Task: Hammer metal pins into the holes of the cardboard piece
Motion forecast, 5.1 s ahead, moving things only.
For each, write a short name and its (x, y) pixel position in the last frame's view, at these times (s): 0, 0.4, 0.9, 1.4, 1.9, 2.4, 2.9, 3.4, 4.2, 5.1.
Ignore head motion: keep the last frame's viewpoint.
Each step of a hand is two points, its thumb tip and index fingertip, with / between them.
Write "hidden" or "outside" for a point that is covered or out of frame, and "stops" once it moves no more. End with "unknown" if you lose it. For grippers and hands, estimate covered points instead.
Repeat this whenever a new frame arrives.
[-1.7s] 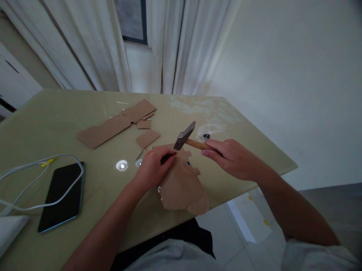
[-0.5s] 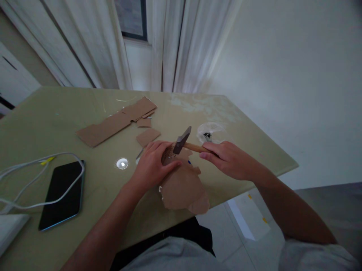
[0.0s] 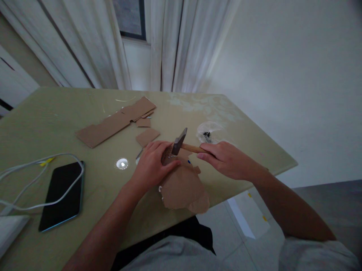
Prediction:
hammer with wooden handle: (191, 148) (197, 128) (213, 111) (220, 115) (223, 115) (223, 115) (218, 115) stops
left hand: (177, 160)/(173, 146) (175, 153)/(168, 138) (140, 149)/(135, 153) (142, 152)/(140, 156) (142, 152)/(141, 156) (145, 142)/(144, 142) (178, 146)/(175, 148) (177, 150)/(177, 153) stops
right hand: (195, 155)/(204, 161) (198, 135)/(207, 145) (208, 115)/(204, 123) (216, 118)/(210, 127) (218, 118)/(212, 127) (217, 119)/(211, 127) stops

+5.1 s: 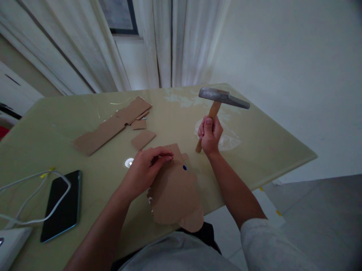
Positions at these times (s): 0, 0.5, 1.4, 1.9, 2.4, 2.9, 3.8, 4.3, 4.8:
hammer with wooden handle: (214, 111) (214, 111) (214, 111) (214, 111) (214, 111) (214, 111) (214, 111) (196, 132) (193, 145)
right hand: (209, 117)/(204, 125) (208, 117)/(204, 125) (209, 117)/(204, 125) (208, 117)/(204, 125) (208, 117)/(204, 125) (208, 117)/(204, 125) (208, 117)/(204, 125) (195, 137)/(207, 145) (198, 155)/(212, 162)

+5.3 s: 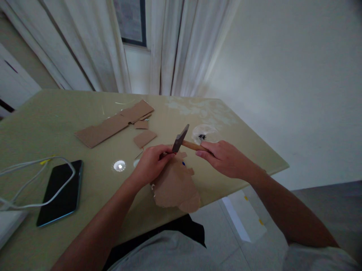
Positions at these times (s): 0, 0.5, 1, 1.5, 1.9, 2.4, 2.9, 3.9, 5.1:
hammer with wooden handle: (191, 145) (192, 145) (192, 142) (192, 140) (192, 141) (191, 146) (188, 152) (189, 151) (219, 119)
left hand: (173, 154)/(176, 156) (173, 154)/(176, 156) (173, 155)/(176, 156) (173, 155)/(175, 158) (174, 156)/(176, 158) (174, 157)/(175, 158) (177, 164)/(176, 156) (177, 164)/(175, 150) (140, 154)/(137, 156)
right hand: (196, 151)/(207, 158) (197, 151)/(206, 157) (197, 149)/(207, 156) (196, 149)/(206, 156) (196, 149)/(205, 157) (194, 153)/(204, 158) (193, 157)/(203, 163) (192, 158)/(200, 163) (214, 122)/(210, 132)

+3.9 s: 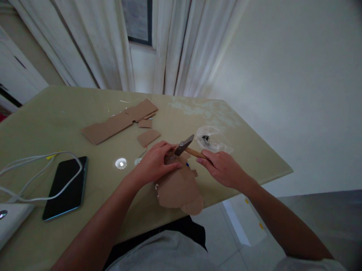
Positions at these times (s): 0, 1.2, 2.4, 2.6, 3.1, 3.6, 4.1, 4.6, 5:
hammer with wooden handle: (192, 152) (224, 121) (224, 120) (223, 119) (222, 119) stops
left hand: (180, 164)/(179, 151) (143, 153)/(140, 155) (154, 155)/(159, 157) (157, 159)/(163, 160) (157, 159)/(164, 159) (141, 144)/(145, 145) (148, 146)/(149, 151) (150, 143)/(151, 148) (155, 146)/(156, 151)
right hand: (195, 159)/(203, 164) (219, 123)/(214, 133) (218, 122)/(214, 132) (218, 122)/(214, 133) (217, 123)/(214, 133) stops

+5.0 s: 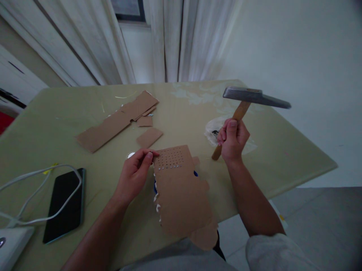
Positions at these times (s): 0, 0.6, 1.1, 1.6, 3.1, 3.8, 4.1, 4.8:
perforated cardboard piece: (182, 189) (181, 189) (183, 193) (183, 195) (183, 199) stops
left hand: (155, 153)/(157, 157) (154, 151)/(156, 157) (154, 153)/(157, 159) (154, 154)/(158, 160) (186, 165)/(185, 167) stops

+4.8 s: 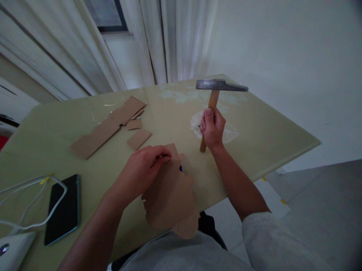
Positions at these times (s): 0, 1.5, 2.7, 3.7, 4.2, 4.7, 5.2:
hammer with wooden handle: (213, 101) (213, 101) (192, 148) (188, 143) (186, 149) (188, 147) (190, 146)
left hand: (166, 157)/(170, 160) (167, 157)/(171, 159) (168, 158)/(172, 158) (168, 159)/(173, 159) (168, 159)/(173, 161) (169, 159)/(173, 161) (170, 166)/(170, 156)
right hand: (208, 107)/(207, 119) (208, 107)/(206, 119) (196, 156)/(212, 158) (190, 152)/(209, 156) (189, 157)/(207, 161) (190, 155)/(210, 161) (191, 155)/(210, 162)

